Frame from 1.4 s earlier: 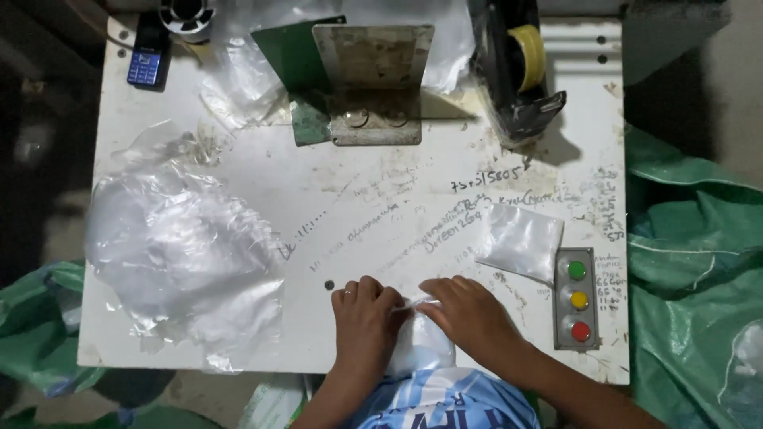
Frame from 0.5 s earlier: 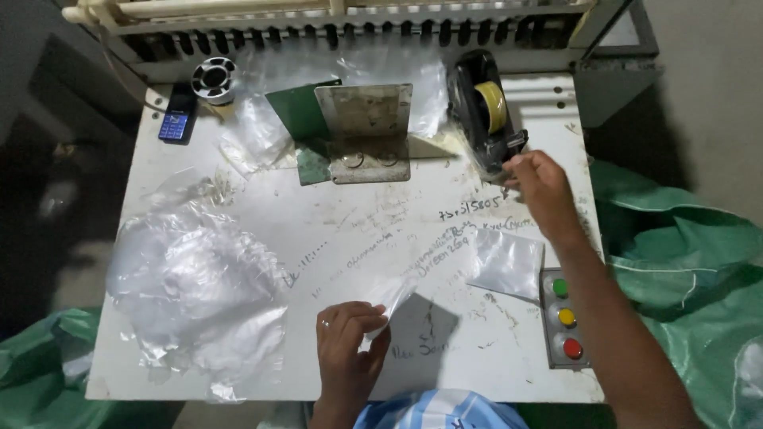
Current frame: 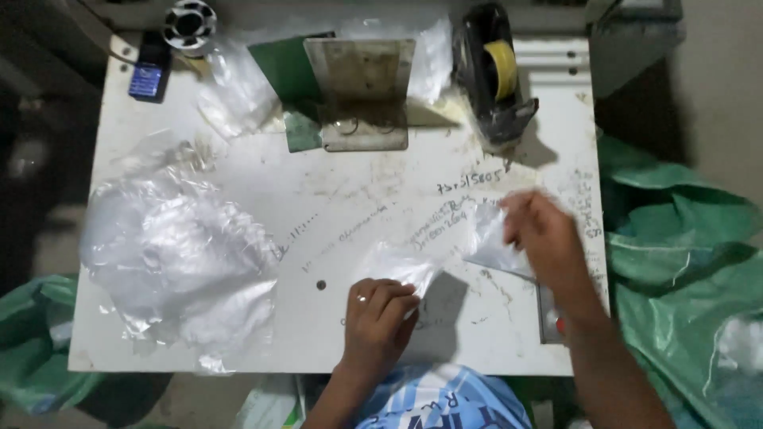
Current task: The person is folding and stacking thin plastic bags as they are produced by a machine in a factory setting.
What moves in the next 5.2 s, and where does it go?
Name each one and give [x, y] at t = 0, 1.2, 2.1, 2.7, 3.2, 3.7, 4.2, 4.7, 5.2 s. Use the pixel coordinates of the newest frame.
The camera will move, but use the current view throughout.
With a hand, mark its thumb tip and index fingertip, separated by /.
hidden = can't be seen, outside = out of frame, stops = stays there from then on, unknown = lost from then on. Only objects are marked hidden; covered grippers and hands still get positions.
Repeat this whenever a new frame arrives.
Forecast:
folded plastic bag packet: [402, 272] [513, 220] hidden hidden hidden hidden hidden hidden hidden
folded plastic bag packet: [491, 240] [512, 244] hidden hidden hidden hidden hidden hidden hidden
stack of clear plastic bags: [429, 62] [429, 62] [429, 62] [457, 71] [482, 222] [415, 355] [411, 340] [436, 316] [428, 325]
stack of clear plastic bags: [238, 89] [238, 89] [238, 89] [176, 30] [358, 232] stops
single clear plastic bag: hidden hidden hidden hidden hidden hidden hidden [246, 315] [293, 323]
left hand: [417, 302]/[413, 305] [431, 282]/[430, 275] [209, 82]/[219, 110] [205, 53]/[183, 45] [360, 234]/[318, 180] [399, 366]/[371, 399] [394, 340]/[399, 327] [243, 335]/[237, 339] [283, 313]/[287, 316]
right hand: [513, 209]/[500, 219] [517, 217]/[542, 227] [460, 91]/[456, 97] [459, 101]/[496, 80] [499, 248]/[509, 233] [446, 351]/[440, 324] [409, 351]/[421, 309] [421, 319]/[425, 300] [413, 326]/[424, 314]

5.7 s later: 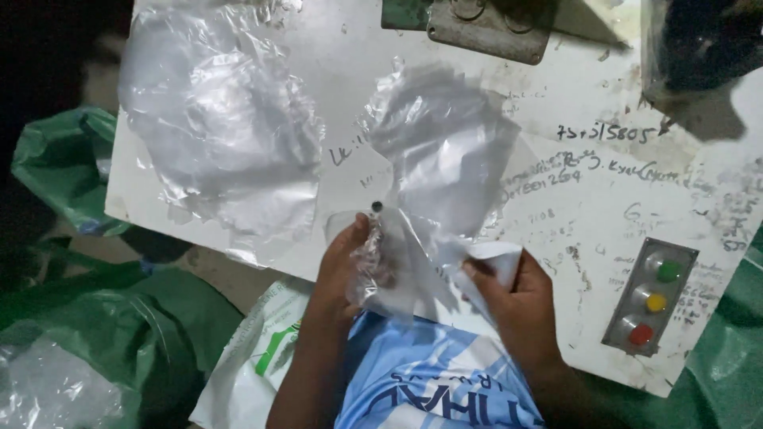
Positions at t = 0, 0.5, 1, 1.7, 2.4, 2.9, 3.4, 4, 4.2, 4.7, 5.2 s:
stack of clear plastic bags: [483, 272] [477, 293] [478, 292] [540, 257] [521, 270] [509, 311] [535, 309] [544, 246] [543, 239] [548, 248] [637, 197]
single clear plastic bag: [399, 265] [426, 282] hidden hidden hidden hidden hidden hidden hidden hidden hidden
left hand: [371, 218]/[390, 242] [417, 255]/[420, 271] [486, 277]/[482, 268] [545, 309]/[564, 282] [525, 248]/[540, 235] [521, 278]/[522, 260] [541, 289]/[530, 284] [560, 282]/[555, 283] [575, 284]/[562, 287] [589, 281]/[587, 281] [397, 240]/[384, 225]
right hand: [468, 269]/[470, 258] [462, 294]/[464, 279] [479, 297]/[482, 258] [590, 286]/[589, 263] [511, 319]/[533, 292] [537, 295]/[541, 288] [639, 234]/[646, 221] outside/[745, 107] outside/[751, 126] [603, 265]/[601, 283] [599, 261]/[628, 224]

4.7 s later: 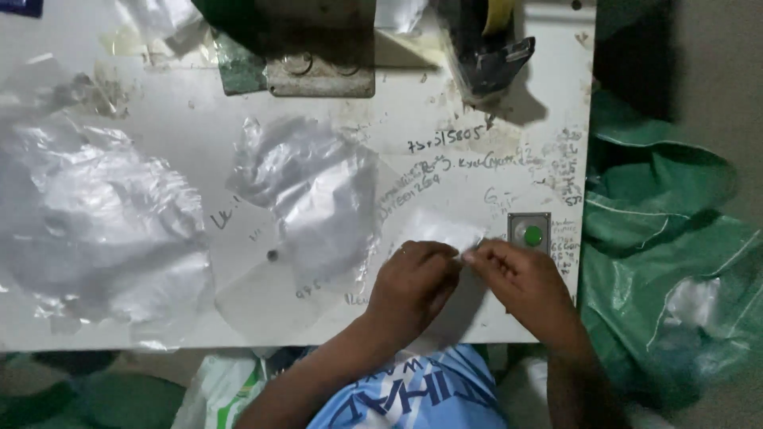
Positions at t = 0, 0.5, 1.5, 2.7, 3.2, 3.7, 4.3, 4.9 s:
stack of clear plastic bags: [441, 241] [492, 180] stops
stack of clear plastic bags: [310, 193] [310, 193] [335, 215] [384, 321] [368, 301] [408, 272] [403, 279] [387, 285]
single clear plastic bag: hidden hidden hidden hidden hidden [171, 282] [230, 269] [319, 286]
left hand: [458, 265]/[455, 266] [294, 277]/[277, 267] [304, 172]/[279, 185] [360, 329]/[336, 361] [352, 313]/[362, 301] [158, 282]/[164, 290] [213, 263]/[213, 278] [314, 257]/[320, 272]
right hand: [471, 247]/[478, 262] [473, 243]/[483, 206] [375, 254]/[366, 228] [405, 344]/[410, 281] [376, 328]/[398, 282] [399, 302]/[407, 252] [386, 293]/[404, 254] [373, 296]/[389, 268]

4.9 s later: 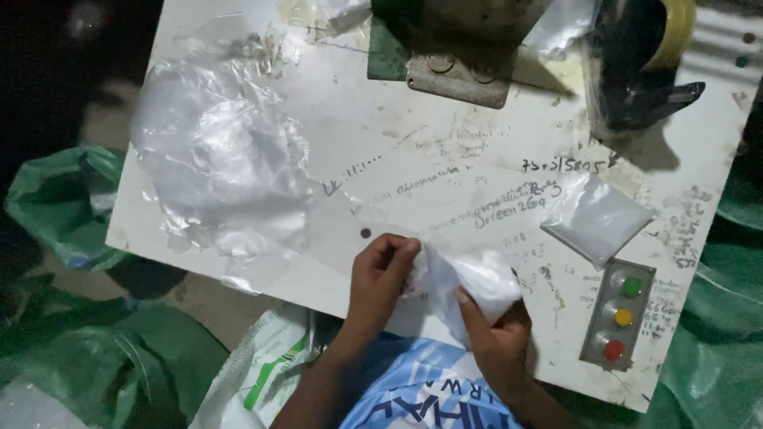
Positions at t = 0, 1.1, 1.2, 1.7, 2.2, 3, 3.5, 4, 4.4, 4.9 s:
stack of clear plastic bags: [471, 290] [497, 256] [499, 251] [475, 270] [461, 280] [445, 304] [451, 304] [460, 272] [461, 263] [476, 250]
left hand: [414, 243]/[414, 259] [477, 282]/[488, 259] [471, 277]/[485, 250] [472, 243]/[481, 217] [450, 266]/[459, 257] [441, 276]/[438, 266] [440, 270]/[432, 266] [450, 288]/[444, 289] [459, 291]/[454, 290] [488, 291]/[488, 296]
right hand: [458, 295]/[475, 274] [538, 275]/[532, 260] [521, 270]/[535, 243] [486, 268]/[502, 237] [461, 322]/[480, 276] [461, 290]/[460, 278] [462, 274]/[473, 262] [707, 64]/[705, 94] [686, 122]/[681, 143] [519, 270]/[526, 303]

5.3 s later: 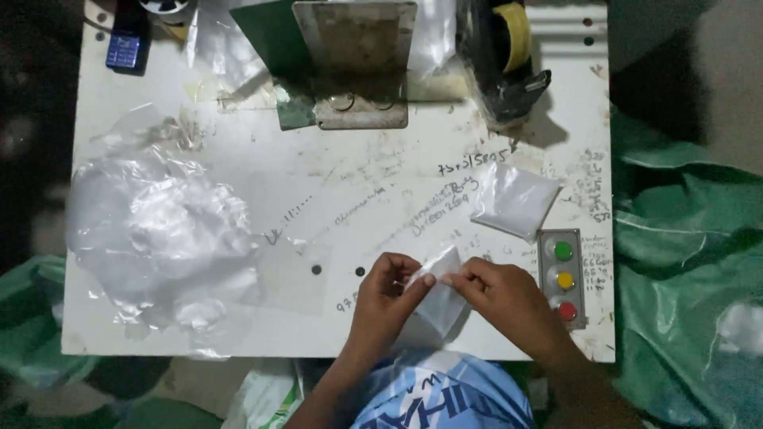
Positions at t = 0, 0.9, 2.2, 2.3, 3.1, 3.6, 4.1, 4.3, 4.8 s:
stack of clear plastic bags: [436, 292] [520, 196] hidden hidden hidden hidden hidden hidden hidden
stack of clear plastic bags: [432, 36] [432, 36] [432, 36] [432, 36] [432, 36] [432, 36] [455, 42] [490, 153] [450, 285]
stack of clear plastic bags: [227, 50] [227, 50] [227, 50] [227, 50] [227, 50] [227, 50] outside [346, 198] [348, 205]
left hand: [430, 277]/[418, 270] [412, 281]/[408, 267] [399, 277]/[399, 273] [385, 277]/[385, 276] [153, 208]/[118, 198] outside/[200, 39] [166, 20]/[150, 10] [300, 180]/[307, 148] [382, 260]/[330, 220]
right hand: [447, 280]/[461, 293] [523, 211]/[545, 182] [402, 244]/[399, 239] [392, 247]/[389, 241] [406, 221]/[403, 212] [433, 10]/[437, 23] [464, 83]/[517, 54] [507, 154]/[525, 149] [482, 320]/[485, 306]

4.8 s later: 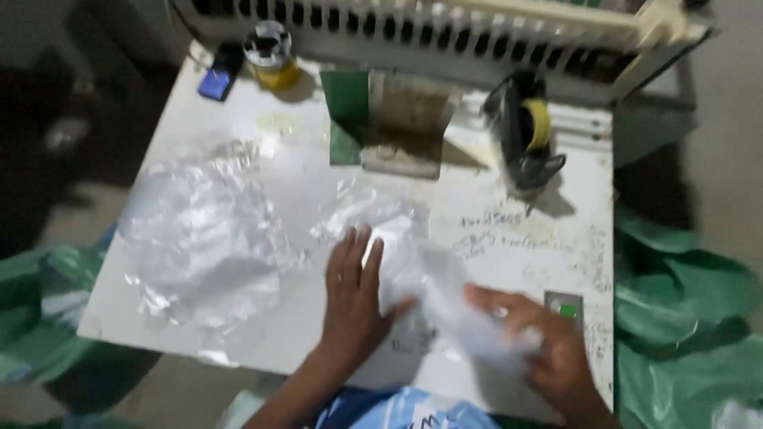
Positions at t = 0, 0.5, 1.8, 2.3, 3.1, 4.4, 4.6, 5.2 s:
stack of clear plastic bags: [475, 316] [423, 389] [453, 334] [419, 333] [416, 321] [462, 366] [463, 365] [476, 318]
single clear plastic bag: hidden hidden [316, 275] [373, 326] hidden hidden hidden hidden
left hand: [406, 292]/[372, 245] [397, 381]/[366, 410] [309, 296]/[306, 288] [355, 305]/[364, 323] [481, 350]/[475, 346] [459, 339]/[454, 329] [459, 336]/[454, 329] [468, 321]/[464, 320]
right hand: [503, 350]/[504, 340] [441, 426]/[437, 366] [437, 336]/[447, 333] [414, 330]/[420, 320] [455, 367]/[457, 352] [478, 354]/[479, 343] [480, 353]/[478, 337] [540, 254]/[541, 247]

